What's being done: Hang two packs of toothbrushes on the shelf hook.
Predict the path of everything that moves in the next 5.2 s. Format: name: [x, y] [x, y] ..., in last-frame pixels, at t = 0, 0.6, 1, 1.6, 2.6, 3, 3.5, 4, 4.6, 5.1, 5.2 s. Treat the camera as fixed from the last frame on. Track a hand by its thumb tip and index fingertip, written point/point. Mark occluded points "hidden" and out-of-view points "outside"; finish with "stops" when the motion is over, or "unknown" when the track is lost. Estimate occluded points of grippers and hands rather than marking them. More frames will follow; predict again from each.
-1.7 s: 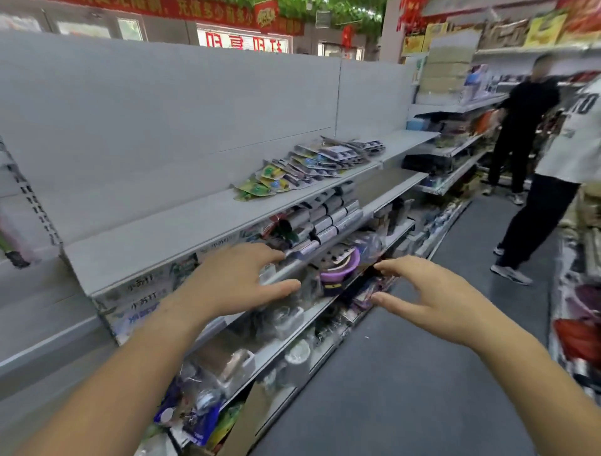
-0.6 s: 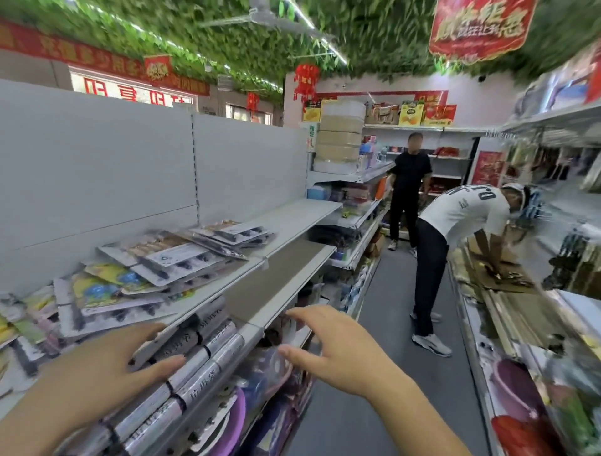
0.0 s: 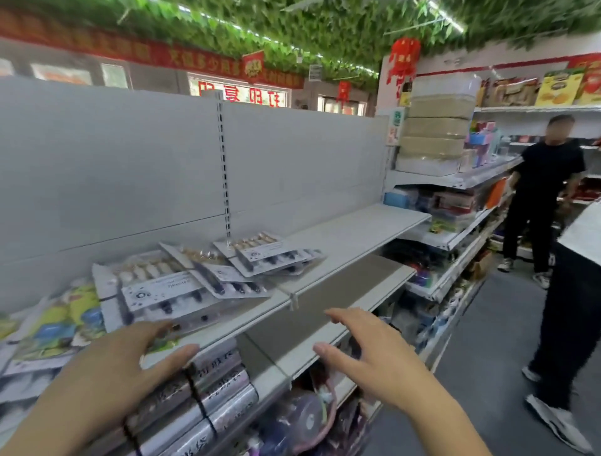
white and navy toothbrush six-pack: [216, 275] [216, 275] [213, 272] [202, 268] outside hidden hidden hidden hidden hidden hidden
white and navy toothbrush six-pack: [266, 253] [266, 253] [262, 250] [271, 248] [166, 229] outside hidden hidden hidden hidden hidden
left hand: [189, 345]/[178, 306] [210, 233]/[173, 262] [227, 267]/[184, 264] [198, 261]/[182, 257] outside unknown
right hand: [316, 343]/[322, 306] [291, 241]/[301, 236] [272, 248]/[291, 246] [283, 239]/[286, 236] [223, 248]/[192, 222] [13, 440]/outside unknown

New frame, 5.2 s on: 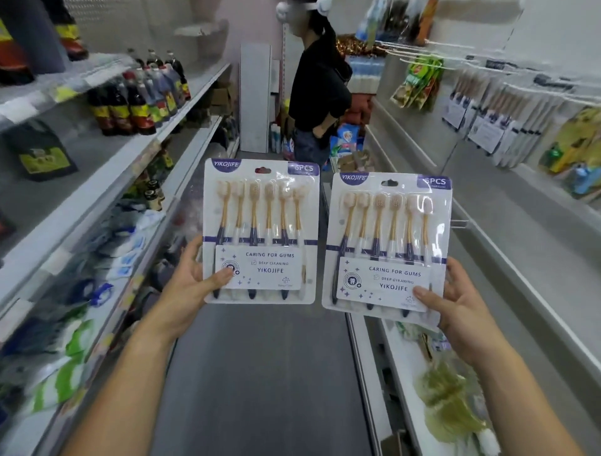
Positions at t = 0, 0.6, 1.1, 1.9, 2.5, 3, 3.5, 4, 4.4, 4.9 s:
white and navy toothbrush six-pack: [260, 231] [314, 155] [341, 128] [396, 91] [393, 70] [395, 68] [406, 66] [431, 73] [442, 77] [443, 74]
white and navy toothbrush six-pack: [387, 249] [385, 174] [394, 147] [432, 109] [409, 79] [407, 68] [413, 62] [449, 80] [463, 85] [464, 83]
left hand: [238, 270]/[217, 232] [288, 187]/[284, 164] [321, 154]/[323, 137] [378, 115]/[388, 109] [377, 96]/[400, 94] [383, 91]/[402, 87] [398, 92]/[413, 84] [422, 102]/[433, 83] [430, 106]/[444, 89] [428, 91]/[438, 98]
right hand: [412, 294]/[421, 257] [398, 206]/[407, 186] [402, 180]/[416, 167] [434, 153]/[455, 147] [409, 135]/[435, 126] [410, 118]/[441, 116] [415, 103]/[450, 114] [459, 128]/[486, 117] [472, 135]/[496, 121] [468, 129]/[495, 136]

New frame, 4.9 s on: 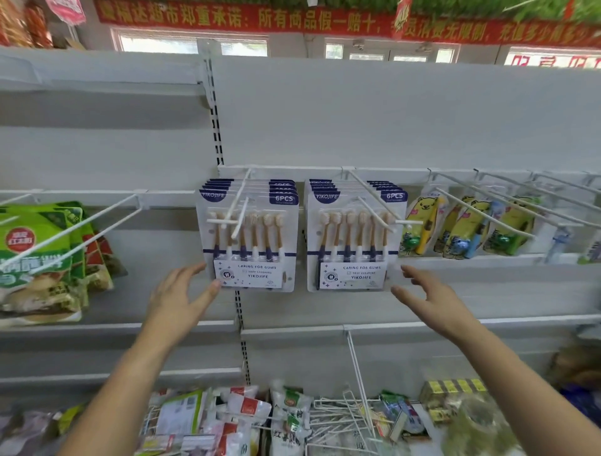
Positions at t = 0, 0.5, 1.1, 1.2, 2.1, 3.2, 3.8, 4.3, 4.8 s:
left hand: [221, 278]/[204, 265] [333, 319]/[311, 276] outside outside outside outside outside outside outside
right hand: [391, 286]/[401, 266] [472, 344]/[469, 296] outside outside outside outside outside outside outside

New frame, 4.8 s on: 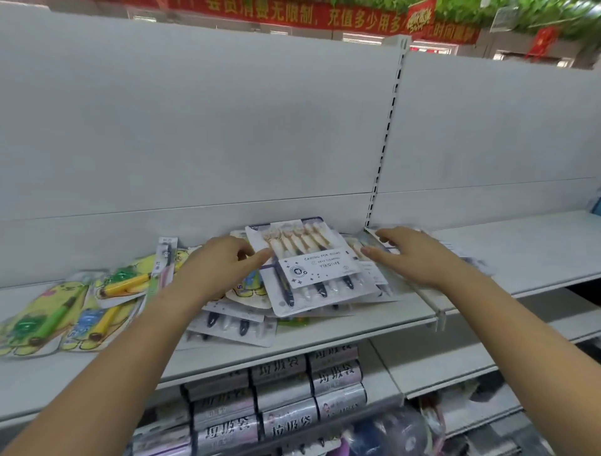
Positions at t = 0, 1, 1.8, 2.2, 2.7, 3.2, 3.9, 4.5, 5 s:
white and navy toothbrush six-pack: [308, 264] [303, 253] [276, 250] [257, 214] outside hidden hidden hidden hidden
white and navy toothbrush six-pack: [432, 249] [418, 251] [411, 246] [416, 193] [260, 210] outside hidden hidden hidden
left hand: [276, 248]/[250, 266] [316, 261]/[262, 253] [271, 254]/[240, 235] [250, 241]/[214, 217] outside unknown
right hand: [359, 246]/[373, 233] [437, 246]/[459, 246] [437, 244]/[436, 241] [459, 208]/[447, 193] [326, 243]/[296, 210] outside unknown

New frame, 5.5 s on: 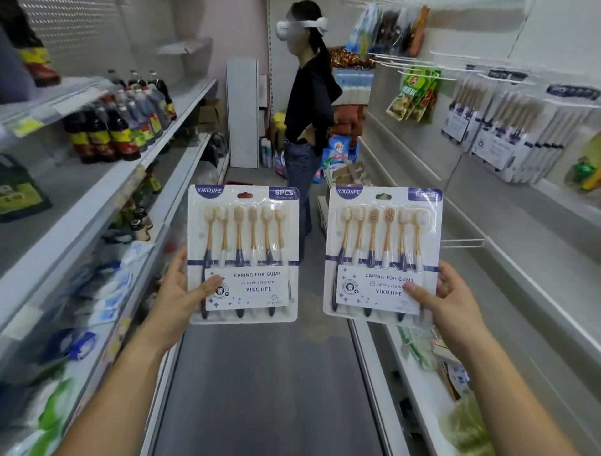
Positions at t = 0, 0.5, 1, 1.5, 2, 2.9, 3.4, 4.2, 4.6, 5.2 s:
white and navy toothbrush six-pack: [243, 254] [280, 166] [334, 140] [386, 141] [397, 130] [401, 96] [414, 101] [419, 99] [434, 100] [457, 106]
white and navy toothbrush six-pack: [383, 256] [369, 170] [396, 155] [433, 151] [412, 130] [405, 88] [422, 101] [426, 90] [459, 104] [487, 112]
left hand: [221, 280]/[205, 245] [267, 177]/[256, 159] [322, 145]/[321, 134] [370, 142]/[374, 133] [382, 134]/[390, 123] [384, 98]/[398, 91] [395, 100]/[411, 95] [404, 102]/[414, 91] [418, 105]/[425, 91] [436, 114]/[443, 105]
right hand: [401, 289]/[412, 263] [379, 185]/[393, 182] [401, 178]/[420, 174] [435, 179]/[454, 178] [411, 160]/[437, 168] [402, 112]/[440, 127] [427, 135]/[450, 130] [426, 110]/[463, 122] [467, 135]/[494, 124] [491, 142]/[525, 135]

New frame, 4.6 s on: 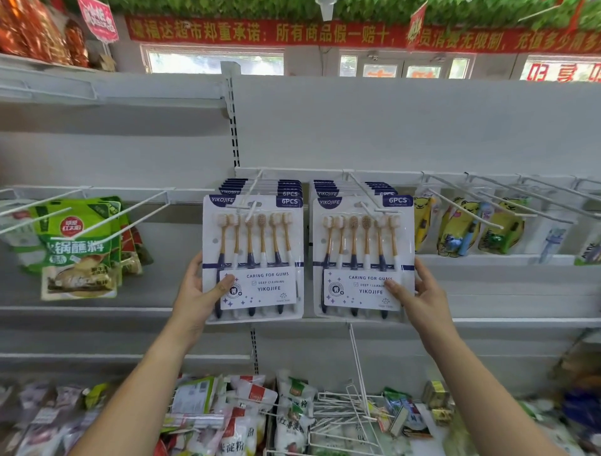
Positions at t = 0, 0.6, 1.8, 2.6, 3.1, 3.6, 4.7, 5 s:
white and navy toothbrush six-pack: [254, 258] [255, 240] hidden hidden hidden hidden hidden hidden
white and navy toothbrush six-pack: [362, 258] [354, 241] [392, 259] hidden hidden hidden hidden hidden
left hand: [236, 279]/[217, 252] [239, 264]/[227, 247] outside/[551, 354] outside outside outside outside outside
right hand: [386, 281]/[401, 255] [374, 264]/[390, 241] outside outside outside outside outside outside

